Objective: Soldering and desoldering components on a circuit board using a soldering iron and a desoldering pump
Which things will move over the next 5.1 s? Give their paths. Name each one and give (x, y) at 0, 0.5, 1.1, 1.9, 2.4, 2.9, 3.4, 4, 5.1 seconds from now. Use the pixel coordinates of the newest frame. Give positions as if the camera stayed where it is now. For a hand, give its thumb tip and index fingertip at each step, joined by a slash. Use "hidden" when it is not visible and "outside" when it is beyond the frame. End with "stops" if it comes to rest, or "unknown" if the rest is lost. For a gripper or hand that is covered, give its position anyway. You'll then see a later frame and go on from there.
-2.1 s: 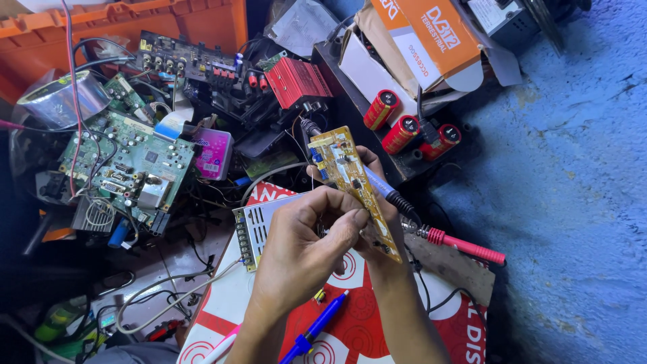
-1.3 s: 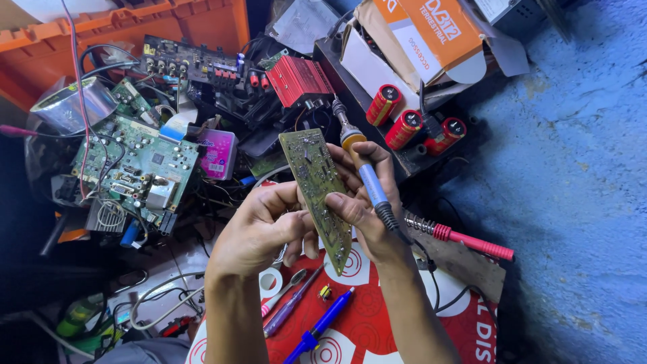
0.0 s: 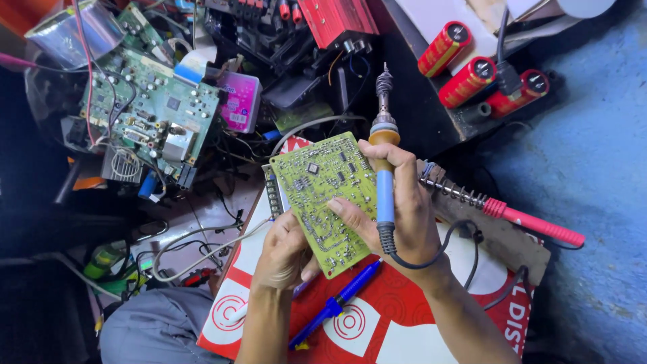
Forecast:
yellow-green circuit board: (326, 202) (326, 219) (315, 225) (325, 218) (301, 217) (316, 214) (327, 206) (295, 208) (297, 200)
blue-handled soldering iron: (384, 147) (381, 179) (406, 202) (367, 216) (336, 217) (348, 211) (365, 208) (330, 198) (395, 190)
left hand: (307, 227)/(332, 208) (315, 240)/(325, 237) (299, 248)/(313, 238) (311, 232)/(317, 234) (283, 235)/(293, 233) (299, 228)/(306, 227) (310, 221)/(321, 217) (284, 224)/(291, 224) (275, 216)/(281, 215)
right hand: (334, 205)/(370, 151) (342, 220)/(366, 191) (423, 218)/(418, 192) (347, 240)/(358, 225) (320, 242)/(326, 227) (331, 239)/(335, 221) (344, 236)/(347, 215) (314, 224)/(313, 206) (408, 190)/(399, 179)

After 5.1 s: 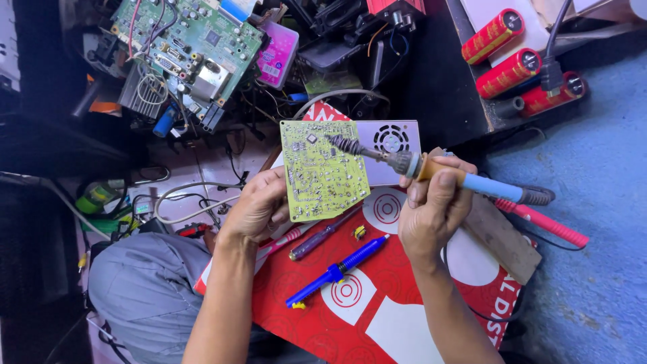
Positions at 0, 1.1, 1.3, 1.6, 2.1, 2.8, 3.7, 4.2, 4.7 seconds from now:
blue-handled soldering iron: (433, 170) (417, 194) (413, 220) (398, 251) (406, 257) (395, 271) (405, 255) (404, 258) (407, 250)
left hand: (299, 181)/(303, 182) (303, 184)/(307, 186) (301, 184)/(308, 185) (301, 186)/(311, 192) (303, 195)/(316, 195) (305, 195)/(318, 194) (304, 193)/(315, 196) stops
right hand: (449, 171)/(438, 160) (447, 187)/(433, 185) (425, 223)/(421, 209) (404, 264)/(408, 249) (416, 268)/(417, 254) (398, 284)/(404, 270) (411, 264)/(419, 252) (407, 268)/(416, 253) (413, 255)/(416, 241)

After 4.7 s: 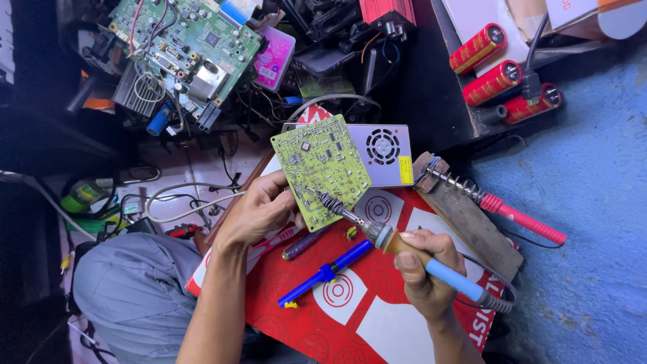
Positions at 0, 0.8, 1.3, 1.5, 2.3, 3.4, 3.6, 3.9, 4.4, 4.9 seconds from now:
yellow-green circuit board: (320, 171) (318, 171) (316, 169) (316, 169) (344, 146) (354, 141) (355, 143) (357, 141) (360, 141) (363, 144)
blue-handled soldering iron: (402, 248) (408, 234) (372, 160) (369, 171) (398, 159) (404, 151) (405, 152) (410, 150) stops
left hand: (303, 188)/(310, 197) (303, 194)/(313, 192) (298, 190)/(307, 186) (292, 184)/(300, 185) (307, 166)/(317, 156) (310, 142)/(321, 124) (311, 140)/(320, 129) (305, 152)/(318, 132) (340, 245)/(355, 227) (353, 217)/(343, 207)
right hand: (408, 253)/(410, 239) (413, 238)/(407, 227) (333, 213)/(358, 168) (321, 223)/(357, 180) (338, 195)/(384, 169) (354, 188)/(390, 164) (358, 189)/(394, 165) (367, 176)/(397, 163) (370, 172)/(398, 156) (370, 171)/(394, 156)

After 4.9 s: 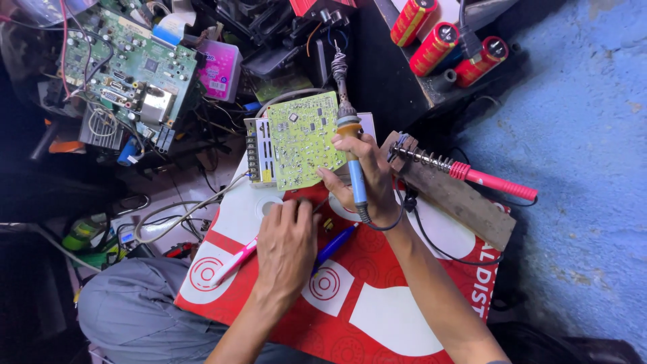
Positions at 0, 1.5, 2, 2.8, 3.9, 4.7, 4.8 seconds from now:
blue-handled soldering iron: (350, 135) (353, 142) (345, 146) (336, 155) (383, 101) (375, 122) (375, 122)
thin solder wire: hidden (292, 173) (298, 173) (300, 183) (275, 151) (282, 152) (281, 152)
left hand: (319, 214)/(307, 206) (273, 172)/(270, 173) (281, 177)/(276, 175) (295, 183)/(292, 170) (269, 152)/(272, 151) (272, 156)/(273, 156) (272, 157)/(273, 156)
right hand: (318, 167)/(337, 147) (314, 179)/(341, 160) (315, 175)/(334, 158) (311, 183)/(330, 165) (382, 102)/(388, 89) (387, 106)/(382, 122) (386, 105)/(382, 125)

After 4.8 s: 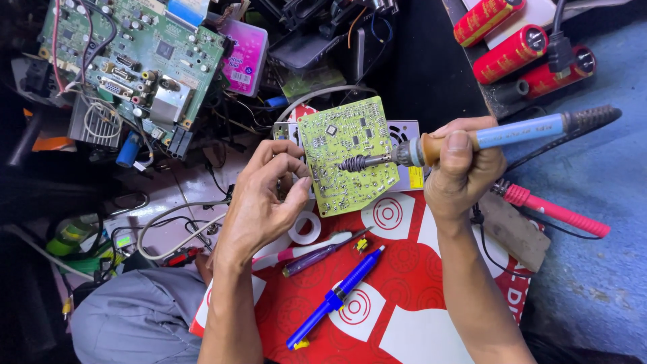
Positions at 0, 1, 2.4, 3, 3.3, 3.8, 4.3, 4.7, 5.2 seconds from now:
blue-handled soldering iron: (437, 149) (424, 149) (423, 146) (418, 146) (422, 144) (418, 146) (422, 142) (420, 144) (419, 147)
right hand: (458, 132)/(441, 151) (444, 131)/(427, 147) (445, 132)/(427, 142) (440, 130)/(423, 140) (447, 130)/(428, 137) (442, 128)/(424, 138) (446, 125)/(427, 134) (443, 125)/(426, 137) (442, 126)/(424, 140)

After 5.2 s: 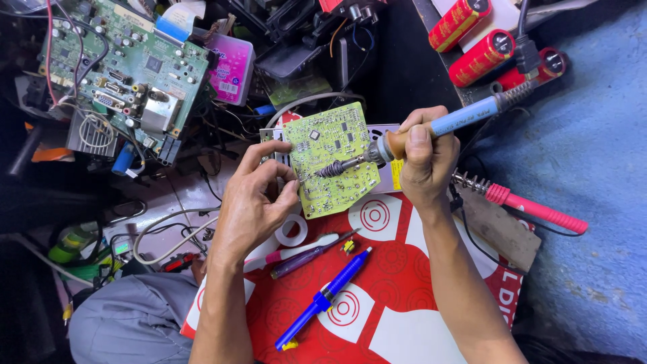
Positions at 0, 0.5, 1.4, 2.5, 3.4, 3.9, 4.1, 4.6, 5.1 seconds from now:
blue-handled soldering iron: (400, 145) (401, 150) (399, 154) stops
right hand: (420, 124)/(406, 139) (421, 135)/(408, 144) (418, 147)/(409, 142) (412, 150)/(404, 151) (406, 146)/(394, 153) stops

